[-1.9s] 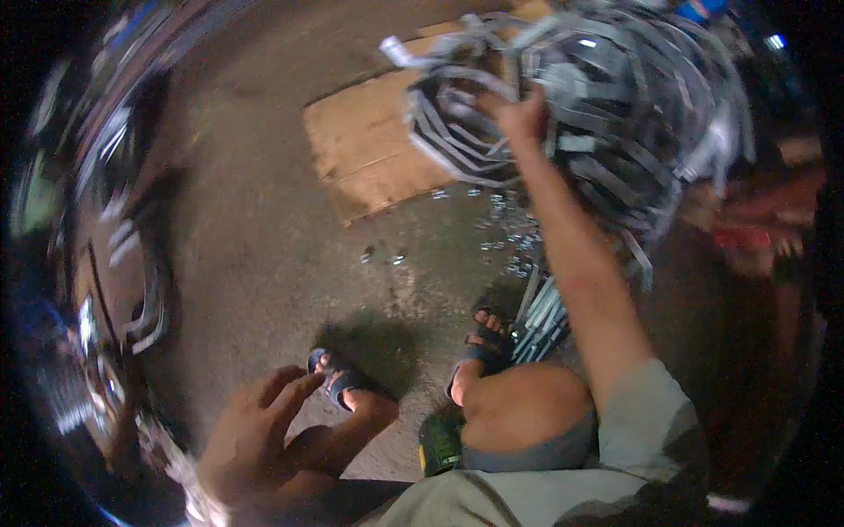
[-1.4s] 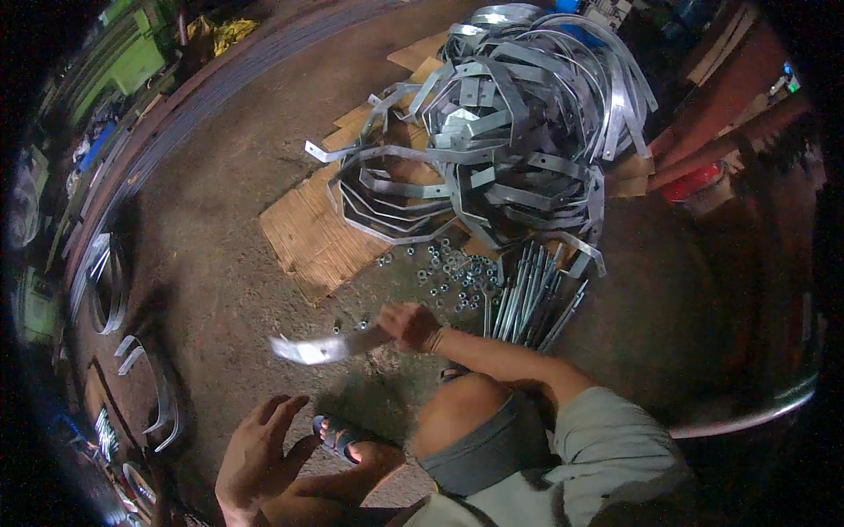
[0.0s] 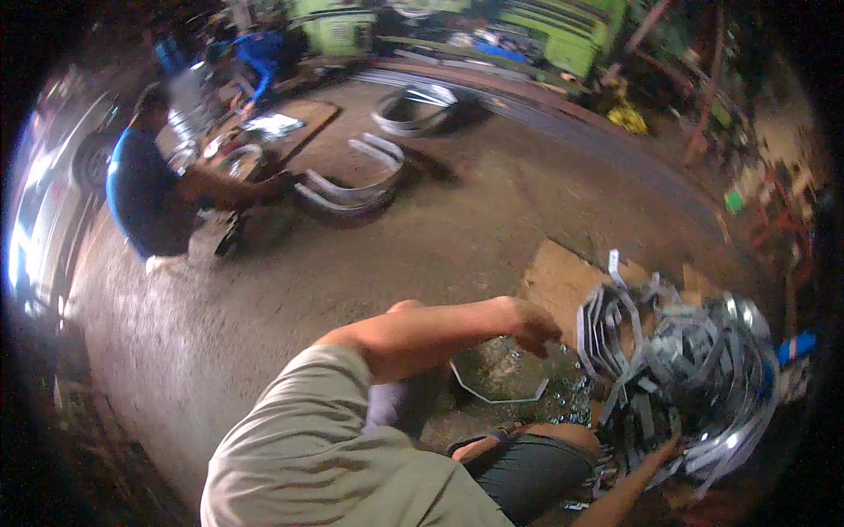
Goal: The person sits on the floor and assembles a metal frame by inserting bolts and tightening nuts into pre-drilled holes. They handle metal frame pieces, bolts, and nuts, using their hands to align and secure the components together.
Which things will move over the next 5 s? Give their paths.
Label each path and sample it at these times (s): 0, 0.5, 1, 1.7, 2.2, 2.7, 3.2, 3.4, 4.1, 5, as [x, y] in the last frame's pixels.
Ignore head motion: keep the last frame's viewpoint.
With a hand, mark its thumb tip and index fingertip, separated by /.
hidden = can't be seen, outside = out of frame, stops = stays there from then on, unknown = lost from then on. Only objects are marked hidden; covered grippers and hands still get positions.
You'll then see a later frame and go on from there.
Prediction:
U-shaped metal band: hidden hidden [738, 365] [738, 365] [737, 360] [730, 353] [718, 384] [713, 382] [727, 389] [773, 285]
wide angular metal bracket: hidden hidden [705, 365] [705, 365] [705, 365] [716, 357] [658, 358] [650, 362] hidden hidden
left hand: [540, 358]/[548, 338] [529, 347]/[542, 325] [518, 352]/[527, 340] [529, 322]/[527, 313] [651, 360]/[672, 346] [702, 383]/[716, 356] [662, 359]/[671, 330] [661, 356]/[663, 328] [551, 327]/[562, 322] [544, 286]/[551, 270]
right hand: [674, 419]/[679, 424] [729, 431]/[724, 438] [744, 394]/[745, 403] [752, 384]/[751, 397] [745, 389]/[750, 402] [742, 384]/[749, 394] [734, 402]/[738, 411] [736, 402]/[740, 407] [726, 423]/[735, 424] [757, 355]/[769, 351]

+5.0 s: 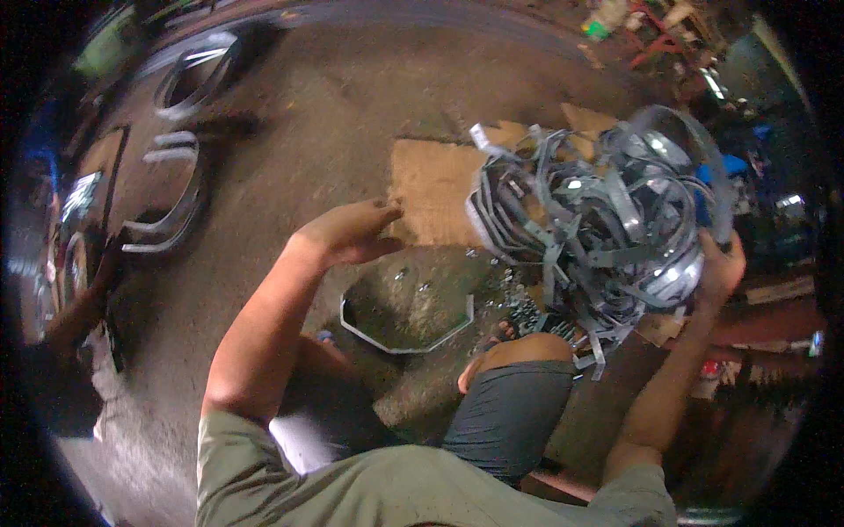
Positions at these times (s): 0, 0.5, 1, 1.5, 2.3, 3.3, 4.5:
U-shaped metal band: [708, 155] [408, 225] [381, 286] [407, 307] [407, 307] [407, 307] [400, 305]
curved metal band: hidden [647, 215] [647, 215] [636, 213] [625, 225] [608, 264] [582, 263]
left hand: [400, 246]/[399, 215] [365, 242]/[348, 230] [401, 255]/[395, 234] [406, 263]/[401, 241] [398, 269]/[389, 254] [373, 295]/[371, 279] [373, 319]/[372, 304]
right hand: [702, 231]/[713, 219] [428, 230]/[435, 216] [434, 270]/[440, 254] [625, 226]/[631, 231] [655, 299]/[660, 304] [607, 304]/[618, 301] [585, 319]/[600, 310]

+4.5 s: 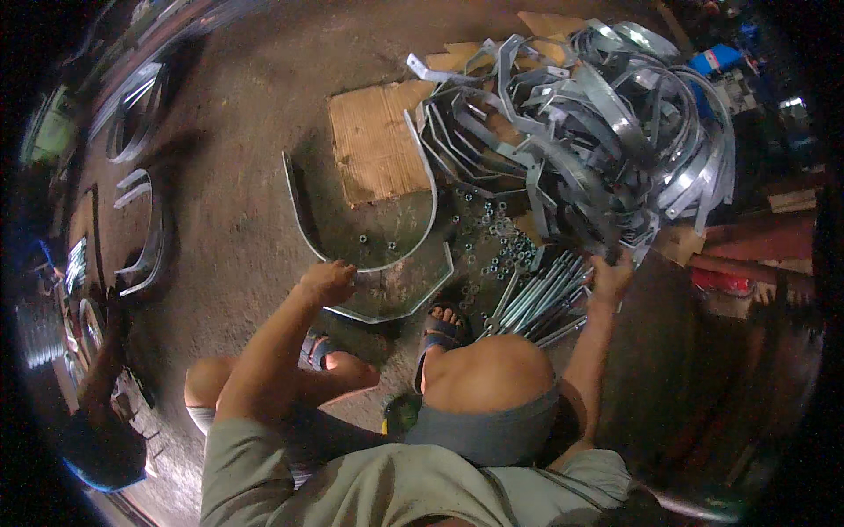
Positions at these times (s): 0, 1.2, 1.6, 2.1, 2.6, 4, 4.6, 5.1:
angular bent metal bracket: [400, 315] [400, 315] [400, 315] [400, 315] [400, 315] [397, 319] [391, 319] [349, 313]
U-shaped metal band: [373, 269] [374, 267] [402, 173] [369, 128] [343, 112] [356, 128] [377, 136] [379, 136]
left hand: [352, 288]/[351, 271] [367, 279]/[368, 274] [352, 184]/[352, 178] [281, 141]/[282, 143] [310, 109]/[310, 130] [315, 289]/[303, 285] [325, 281]/[306, 267] [458, 242]/[435, 239]
right hand: [598, 253]/[614, 239] [472, 218]/[482, 205] [439, 203]/[474, 157] [452, 192]/[449, 189] [439, 203]/[437, 212] [427, 177]/[436, 175] [444, 203]/[450, 201] [437, 273]/[457, 257]

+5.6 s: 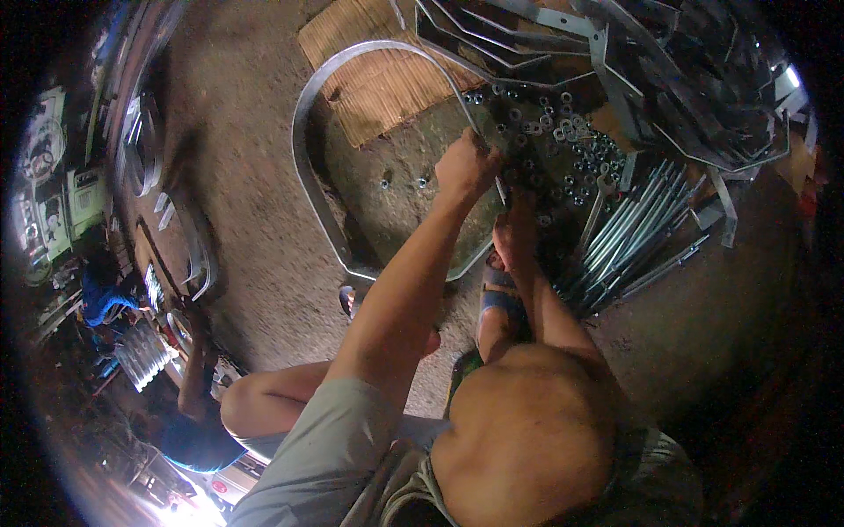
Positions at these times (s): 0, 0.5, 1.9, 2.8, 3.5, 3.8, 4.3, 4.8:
angular bent metal bracket: [459, 273] [453, 274] [395, 302] stops
U-shaped metal band: [350, 53] [350, 51] [351, 58] [355, 64] [343, 72] stops
left hand: [497, 150]/[476, 142] [493, 151]/[473, 140] [340, 235]/[330, 231] [332, 227]/[319, 222] [328, 233]/[302, 226] [351, 232]/[332, 218] [345, 258]/[331, 243] [418, 277]/[410, 268]
right hand: [506, 217]/[516, 186] [506, 205]/[521, 181] [522, 183]/[521, 174] [483, 178]/[498, 168] [576, 207]/[591, 210] [609, 241]/[622, 252] [629, 221]/[638, 227] [616, 213]/[627, 212]

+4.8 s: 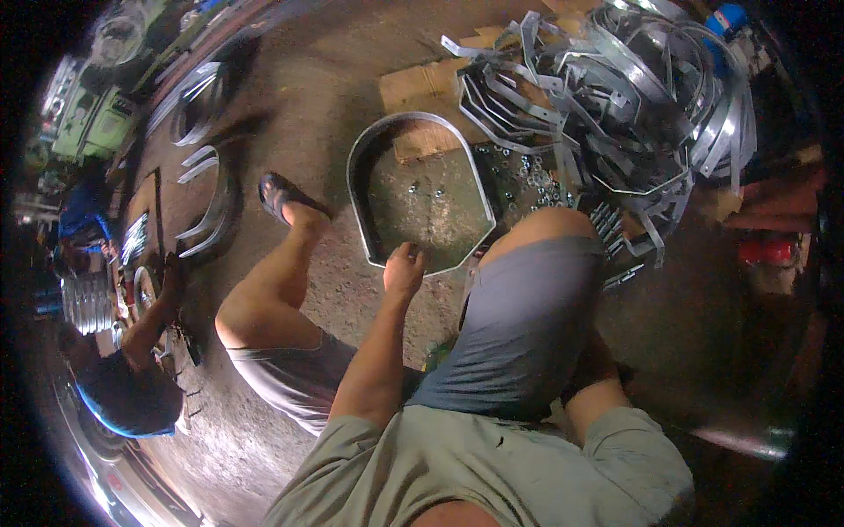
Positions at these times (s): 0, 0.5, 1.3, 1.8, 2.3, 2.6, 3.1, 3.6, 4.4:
angular bent metal bracket: [444, 270] [444, 270] [444, 270] [444, 270] [444, 270] [444, 270] [444, 270] [431, 279] [430, 280]
U-shaped metal band: [396, 116] [396, 116] [396, 116] [396, 116] [396, 116] [396, 116] [396, 116] [356, 142] [354, 146]
threaded metal rod: hidden [527, 201] [530, 206] [529, 192] [481, 251] [479, 247] [466, 240] [450, 240] [444, 231]
small steel nut: hidden hidden [471, 241] [440, 246] [410, 237] [412, 242] hidden hidden hidden
left hand: [420, 253]/[414, 249] [435, 246]/[432, 237] [467, 242]/[468, 236] [441, 241]/[441, 238] [413, 238]/[409, 235] [414, 244]/[410, 239] [396, 257]/[391, 250] [367, 265]/[352, 246] [364, 269]/[355, 255]
right hand: [561, 232]/[569, 234] [542, 249]/[549, 242] [476, 247]/[478, 240] [540, 233]/[548, 227] [501, 263]/[503, 257] [498, 262]/[499, 256] [472, 249]/[473, 245] [448, 251]/[451, 250] [440, 243]/[443, 243]

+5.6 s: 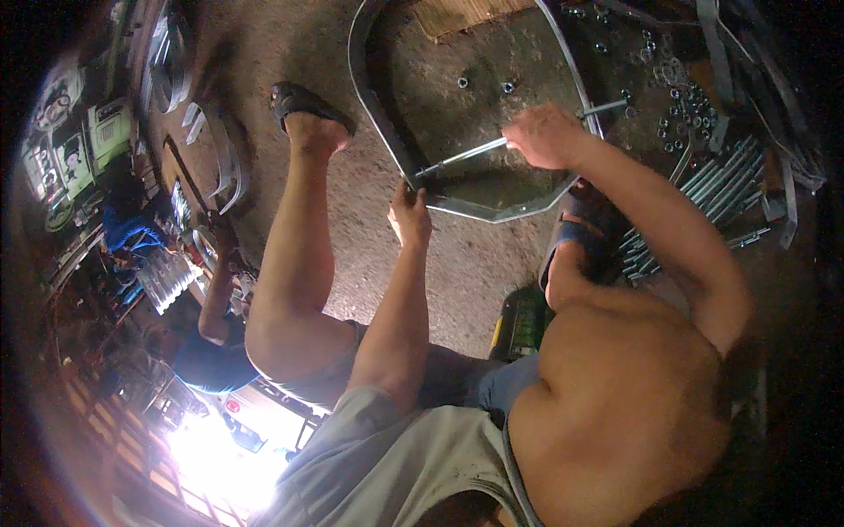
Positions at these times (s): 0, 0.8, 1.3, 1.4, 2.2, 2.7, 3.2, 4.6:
U-shaped metal band: [364, 18] [352, 26] [353, 42] stops
threaded metal rod: [521, 137] [517, 152] [511, 142] [511, 138] [521, 153] [527, 187] [502, 143] [522, 168]
left hand: [423, 191]/[410, 178] [427, 211]/[403, 185] [398, 167]/[395, 168] [399, 166]/[395, 168] [410, 185]/[407, 186] [408, 183]/[408, 185] [415, 198]/[418, 199] [417, 200]/[412, 193]
right hand: [514, 148]/[518, 139] [500, 164]/[511, 157] [497, 155]/[509, 148] [495, 150]/[506, 142] [504, 161]/[516, 155] [512, 192]/[522, 189] [497, 159]/[500, 148] [504, 188]/[515, 177]

